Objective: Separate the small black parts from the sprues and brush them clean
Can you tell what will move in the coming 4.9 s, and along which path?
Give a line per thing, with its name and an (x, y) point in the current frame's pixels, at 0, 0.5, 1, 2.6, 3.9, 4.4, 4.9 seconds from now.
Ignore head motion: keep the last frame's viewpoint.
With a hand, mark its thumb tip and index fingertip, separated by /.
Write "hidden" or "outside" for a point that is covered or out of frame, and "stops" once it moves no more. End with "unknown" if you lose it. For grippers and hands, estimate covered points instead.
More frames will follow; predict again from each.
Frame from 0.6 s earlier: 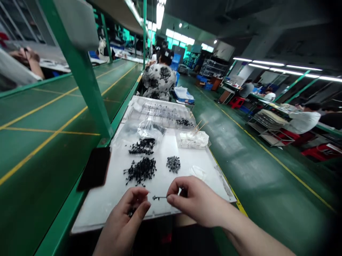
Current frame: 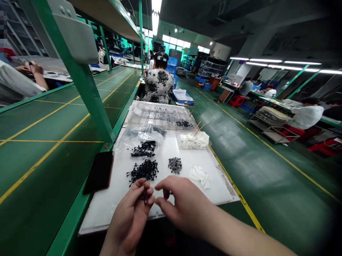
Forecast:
small black plastic stem part: hidden hidden (153, 211) (164, 211) hidden hidden (143, 193)
left hand: (146, 189)/(143, 182) (157, 197)/(156, 191) (153, 199)/(151, 194) (163, 214)/(164, 217) unknown
right hand: (160, 198)/(156, 192) (154, 215)/(156, 218) (162, 212)/(157, 212) (252, 161)/(228, 184) (190, 158)/(193, 159) (180, 160)/(181, 158) (190, 158)/(189, 158)

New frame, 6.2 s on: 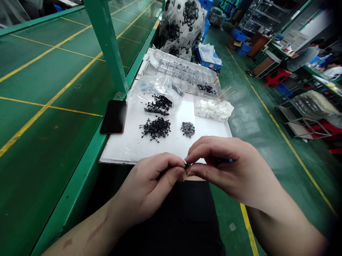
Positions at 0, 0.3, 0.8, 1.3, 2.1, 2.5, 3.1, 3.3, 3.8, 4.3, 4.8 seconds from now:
thin blue-handled brush: (227, 161) (218, 166) (224, 171) (221, 172) (242, 168) (250, 151) (224, 166) (225, 166) (227, 165) (228, 158) (229, 152)
small black plastic stem part: (186, 165) (186, 168) (184, 168) (186, 171) (173, 160) (171, 157) (172, 156) (173, 157) (171, 158) (162, 155) (165, 153)
left hand: (180, 167)/(187, 177) (173, 166)/(183, 174) (177, 164)/(179, 167) (186, 159)/(182, 165) (177, 155)/(175, 160) (174, 154)/(169, 158) (174, 151)/(171, 160) (174, 153)/(171, 162) (172, 153)/(169, 162) (162, 151)/(160, 158) (166, 149)/(163, 156)
right hand: (185, 170)/(186, 167) (183, 173)/(184, 170) (186, 173)/(196, 176) (185, 178)/(192, 180) (193, 183)/(203, 166) (321, 130)/(257, 157) (337, 160)/(256, 179) (326, 158)/(256, 178) (319, 157)/(259, 181) unknown

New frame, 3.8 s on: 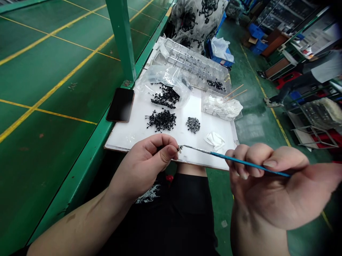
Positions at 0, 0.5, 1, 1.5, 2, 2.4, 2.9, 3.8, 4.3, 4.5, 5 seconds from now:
thin blue-handled brush: (237, 160) (238, 154) (239, 148) (240, 143) (227, 166) (222, 165) (223, 155) (224, 139) (234, 138) (234, 149) (235, 193)
small black plastic stem part: (179, 148) (169, 146) (172, 144) (179, 149) (182, 155) (181, 156) (184, 157) hidden hidden hidden hidden
small black plastic stem part: hidden hidden hidden hidden hidden hidden hidden hidden hidden (190, 150) (187, 179)
left hand: (182, 143)/(177, 152) (169, 141)/(166, 149) (173, 140)/(169, 147) (180, 143)/(177, 154) (181, 149)/(179, 161) (180, 150)/(179, 162) (180, 151)/(181, 163) (165, 131)/(157, 130) (173, 132)/(173, 139) (190, 146)/(188, 156) (188, 178)/(184, 184)

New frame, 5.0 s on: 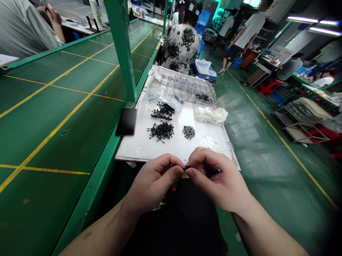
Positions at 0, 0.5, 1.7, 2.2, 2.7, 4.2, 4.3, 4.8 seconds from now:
thin blue-handled brush: (217, 171) hidden hidden hidden (250, 142) hidden hidden hidden
small black plastic stem part: (185, 168) (187, 162) (185, 155) (183, 154) (186, 154) (178, 150) (177, 149) (180, 146)
left hand: (185, 166)/(184, 173) (186, 161)/(187, 166) (185, 157)/(187, 160) (184, 157)/(184, 161) (184, 154)/(185, 161) (178, 149)/(179, 157) (177, 148)/(178, 155) (178, 146)/(179, 152)
right hand: (187, 171)/(190, 173) (190, 169)/(188, 163) unknown

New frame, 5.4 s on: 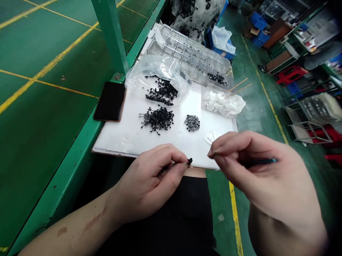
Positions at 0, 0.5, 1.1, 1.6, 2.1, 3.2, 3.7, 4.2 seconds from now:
thin blue-handled brush: (268, 161) (263, 200) (251, 200) (238, 199) (238, 180) (262, 110) (241, 95) (270, 111)
small black plastic stem part: (189, 161) (188, 178) (186, 181) (186, 183) (189, 175) (168, 142) (176, 136) (182, 130)
left hand: (184, 163)/(187, 173) (180, 181)/(183, 194) (174, 185)/(183, 197) (175, 177)/(181, 182) (191, 191)/(187, 181) (175, 135)/(163, 137) unknown
right hand: (214, 157)/(217, 156) (194, 186)/(194, 183) (187, 186)/(189, 187) (187, 188)/(198, 194) (193, 170)/(200, 176) outside/(280, 112) (271, 85)/(246, 99) outside/(296, 114)

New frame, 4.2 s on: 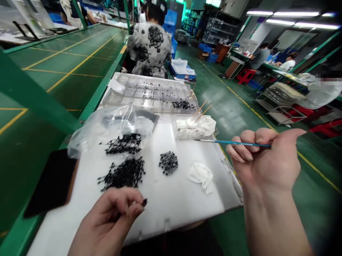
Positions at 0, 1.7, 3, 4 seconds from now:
thin blue-handled brush: (234, 143) outside outside hidden
small black plastic stem part: (144, 203) outside outside outside
left hand: (138, 202)/(118, 224) outside outside unknown
right hand: (309, 121)/(260, 145) outside/(176, 251) outside outside

